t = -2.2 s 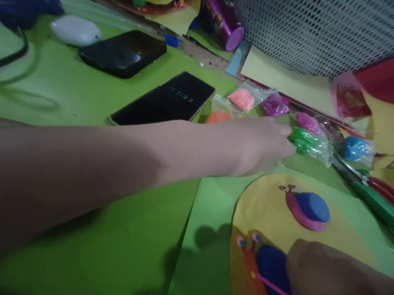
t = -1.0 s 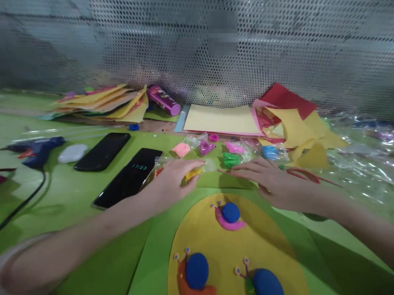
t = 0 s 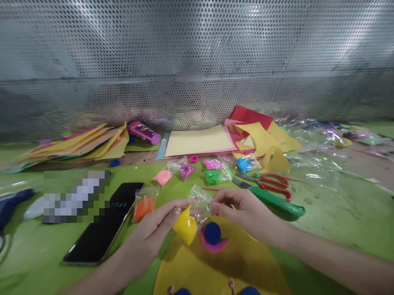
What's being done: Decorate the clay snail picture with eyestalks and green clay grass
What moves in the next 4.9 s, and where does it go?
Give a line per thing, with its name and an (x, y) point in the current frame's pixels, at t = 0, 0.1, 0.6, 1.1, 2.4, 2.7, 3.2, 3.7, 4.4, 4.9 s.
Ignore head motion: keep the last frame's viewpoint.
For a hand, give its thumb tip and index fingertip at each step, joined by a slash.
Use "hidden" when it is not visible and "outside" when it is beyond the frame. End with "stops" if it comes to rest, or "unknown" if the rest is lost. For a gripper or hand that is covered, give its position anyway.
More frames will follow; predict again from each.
bag of yellow clay: (189, 221) (191, 224) (193, 239) (183, 206) (172, 166) stops
bag of green clay: (215, 176) (215, 176) (215, 176) (213, 178) (209, 191) (214, 196) (210, 186) (211, 191) (212, 195) (185, 178)
left hand: (182, 208)/(193, 205) (184, 210)/(196, 207) (204, 235)/(209, 207) (188, 194)/(185, 172) (216, 196)/(219, 205) (220, 202)/(216, 220) (208, 190)/(202, 184) (218, 196)/(215, 191) (220, 198)/(218, 193) (188, 178)/(183, 166)
right hand: (211, 204)/(212, 211) (209, 205)/(208, 208) (205, 209)/(204, 214) (218, 185)/(214, 183) (224, 196)/(217, 201) (231, 189)/(229, 194) (234, 191)/(214, 192) (226, 196)/(213, 199) (229, 194)/(220, 202) (232, 178)/(223, 179)

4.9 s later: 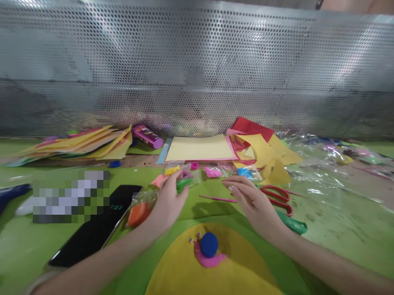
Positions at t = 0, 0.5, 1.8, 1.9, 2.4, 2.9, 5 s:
left hand: (186, 184)/(183, 171) (220, 205)/(225, 211) (219, 204)/(222, 210) (218, 205)/(218, 210) (203, 190)/(203, 198) (205, 192)/(205, 200) unknown
right hand: (232, 186)/(223, 187) (224, 207)/(215, 207) (224, 206)/(221, 209) (225, 206)/(223, 208) (229, 211)/(220, 207) (240, 216)/(224, 208) (222, 261)/(196, 261)

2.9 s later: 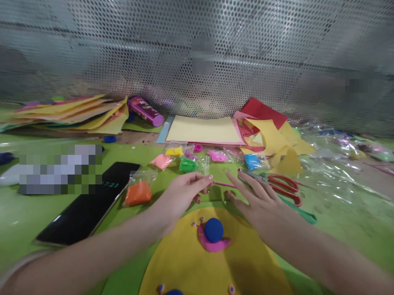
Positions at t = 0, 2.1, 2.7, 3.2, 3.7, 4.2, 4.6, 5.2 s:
small pinch of green clay: hidden hidden (168, 253) (172, 253) (216, 235) (212, 231) (209, 228) (205, 224)
right hand: (247, 204)/(230, 194) (231, 251)/(203, 249) (238, 218)/(210, 213) (238, 213)/(215, 214) (228, 236)/(221, 229) (229, 234)/(220, 242) (226, 231)/(219, 238) (230, 204)/(225, 206)

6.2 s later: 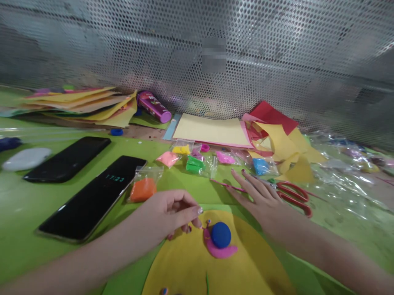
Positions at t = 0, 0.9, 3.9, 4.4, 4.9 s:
left hand: (202, 207)/(196, 217) (203, 211)/(198, 217) outside (188, 293)/outside outside/(209, 293)
right hand: (270, 212)/(230, 188) (276, 206)/(231, 191) unknown

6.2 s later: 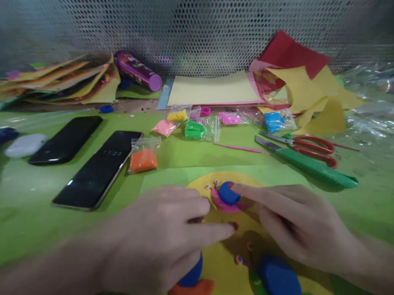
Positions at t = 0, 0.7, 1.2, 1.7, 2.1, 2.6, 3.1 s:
left hand: (201, 229)/(232, 229) (236, 230)/(242, 207) (231, 218)/(236, 196) (234, 223)/(238, 231) (227, 205)/(229, 209) (217, 190)/(205, 199) (222, 190)/(206, 195)
right hand: (262, 201)/(234, 187) (246, 257)/(230, 245) (260, 224)/(248, 231) (251, 225)/(238, 234) (254, 218)/(244, 219) (255, 157)/(246, 154) (280, 165)/(248, 152)

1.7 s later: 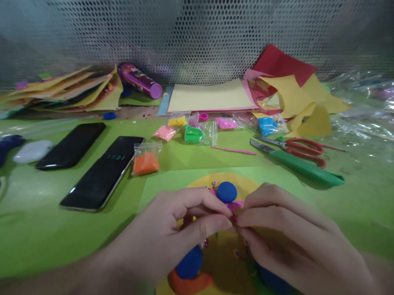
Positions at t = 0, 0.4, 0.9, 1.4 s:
left hand: (229, 217)/(233, 223) (223, 201)/(226, 205) (214, 188)/(203, 196) (219, 187)/(204, 193)
right hand: (244, 217)/(233, 225) (247, 212)/(239, 212) (249, 158)/(242, 156) (272, 165)/(243, 154)

